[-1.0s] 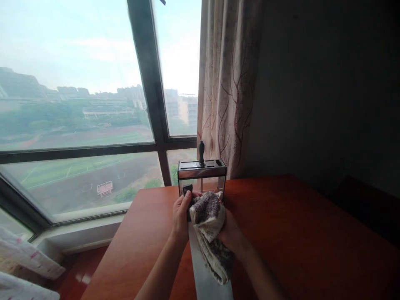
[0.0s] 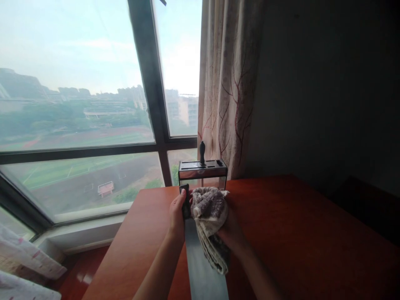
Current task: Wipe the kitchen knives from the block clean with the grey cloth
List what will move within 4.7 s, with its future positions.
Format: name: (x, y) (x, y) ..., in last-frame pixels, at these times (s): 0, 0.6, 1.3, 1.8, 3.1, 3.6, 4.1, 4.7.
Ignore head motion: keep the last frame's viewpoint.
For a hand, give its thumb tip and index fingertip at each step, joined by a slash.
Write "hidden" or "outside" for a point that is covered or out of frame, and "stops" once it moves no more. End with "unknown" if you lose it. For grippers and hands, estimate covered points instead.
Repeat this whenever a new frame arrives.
steel cleaver with black handle: (194, 242) (193, 236) (188, 237) (184, 231) (201, 209) (207, 207) (205, 203) (205, 200)
grey cloth: (211, 223) (221, 244) (209, 242) (208, 253) (244, 222) (251, 211) (247, 219) (246, 217)
left hand: (186, 191)/(194, 191) (176, 188)/(183, 190) (177, 190)/(184, 194) (170, 189)/(178, 193) (172, 193)/(173, 200) (180, 202)/(186, 206) (176, 202)/(183, 205) (176, 202)/(182, 205)
right hand: (201, 219)/(204, 196) (216, 242)/(212, 219) (200, 235)/(200, 220) (201, 258)/(197, 242) (239, 218)/(239, 210) (252, 203)/(248, 197) (248, 206)/(242, 204) (252, 213)/(250, 208)

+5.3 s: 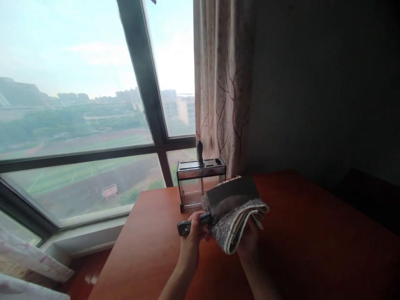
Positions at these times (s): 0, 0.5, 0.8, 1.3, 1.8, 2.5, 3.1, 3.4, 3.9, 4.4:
steel cleaver with black handle: (220, 199) (217, 202) (219, 200) (212, 197) (221, 200) (220, 202) (221, 202) (219, 205) (219, 202) (215, 204)
grey cloth: (236, 222) (252, 215) (242, 217) (236, 215) (237, 219) (225, 226) (240, 221) (225, 227) (264, 207) (238, 205)
left hand: (197, 214)/(205, 215) (188, 211)/(199, 212) (194, 211)/(201, 213) (188, 212)/(196, 210) (199, 217)/(206, 214) (196, 214)/(203, 215) (193, 212)/(200, 214) (191, 211)/(198, 214) (189, 209)/(199, 211) (192, 210)/(199, 211)
right hand: (246, 214)/(241, 209) (259, 212)/(255, 206) (250, 212)/(246, 205) (259, 210)/(242, 203) (246, 208)/(238, 201) (235, 212)/(228, 211) (252, 213)/(241, 206) (238, 216)/(228, 212) (267, 213)/(266, 205) (239, 218)/(240, 199)

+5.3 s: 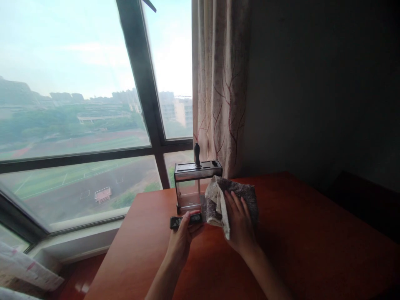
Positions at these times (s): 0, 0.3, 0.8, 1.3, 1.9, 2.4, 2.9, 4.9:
steel cleaver with black handle: (202, 213) (182, 224) (212, 206) (217, 203) (221, 206) (226, 209) (225, 207) (224, 205)
grey cloth: (226, 205) (214, 215) (238, 201) (232, 212) (224, 227) (242, 226) hidden (257, 198)
left hand: (192, 213)/(198, 212) (194, 215)/(198, 211) (193, 214)/(200, 212) (194, 214)/(199, 212) (188, 217)/(194, 209) (195, 217)/(204, 218) (193, 217)/(200, 222) (204, 224)/(210, 225)
right hand: (231, 220)/(223, 194) (217, 235)/(207, 208) (236, 213)/(236, 192) unknown

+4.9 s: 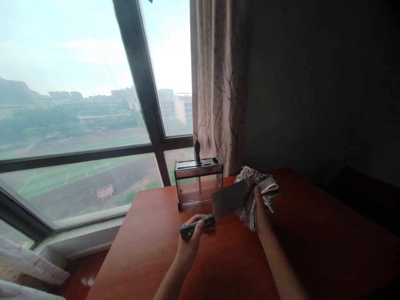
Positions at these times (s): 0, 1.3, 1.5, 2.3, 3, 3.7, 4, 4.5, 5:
steel cleaver with black handle: (224, 202) (195, 214) (194, 216) (191, 212) (191, 221) (195, 219) (198, 221) (192, 215) (193, 211)
grey cloth: (258, 195) (238, 210) (219, 220) (211, 226) (211, 222) (223, 232) (217, 219) (218, 229) (227, 227)
left hand: (205, 221)/(211, 222) (194, 214)/(196, 215) (195, 214)/(198, 216) (195, 214)/(199, 214) (197, 217)/(199, 221) (193, 214)/(196, 216) (207, 222)/(206, 230) (190, 212)/(194, 210) (190, 212)/(191, 219)
right hand: (255, 190)/(255, 186) (230, 208)/(228, 201) (212, 230)/(212, 210) (210, 231)/(210, 209) (209, 228)/(211, 202) (220, 237)/(218, 209) (215, 221)/(216, 198) (214, 232)/(216, 206) (225, 227)/(226, 206)

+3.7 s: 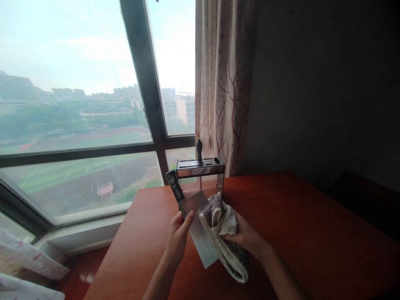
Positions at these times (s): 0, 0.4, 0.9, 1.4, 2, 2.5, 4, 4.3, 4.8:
steel cleaver with black handle: (196, 218) (199, 220) (193, 214) (194, 210) (207, 219) (211, 202) (225, 205) (222, 200) (217, 195)
grey cloth: (223, 232) (218, 219) (218, 229) (227, 227) (246, 218) (245, 220) (253, 203) (233, 208) (217, 209)
left hand: (194, 213)/(197, 215) (208, 222)/(207, 229) (191, 211)/(195, 210) (191, 211)/(192, 218) (181, 212)/(191, 218) (184, 210)/(194, 210) (203, 218)/(208, 215) (203, 219)/(203, 204) (200, 222)/(202, 205)
right hand: (221, 237)/(219, 209) (216, 221)/(217, 198) (214, 232)/(216, 206) (226, 227)/(227, 206) (247, 222)/(246, 202) (262, 214)/(244, 209) (259, 196)/(250, 189) (238, 200)/(224, 194) (222, 202)/(218, 198)

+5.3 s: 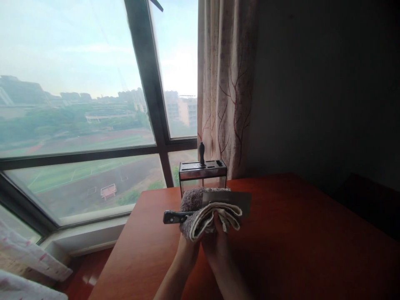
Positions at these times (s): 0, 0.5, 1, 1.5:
steel cleaver with black handle: (212, 198) (208, 204) (198, 213) (198, 221)
grey cloth: (208, 215) (190, 213) (176, 218) (181, 222)
left hand: (203, 226)/(202, 212) (174, 217)/(179, 206) (166, 212)/(173, 207) (173, 213)/(178, 209)
right hand: (215, 213)/(208, 209) (213, 227)/(210, 213) (207, 235)/(203, 248) (206, 245)/(206, 256)

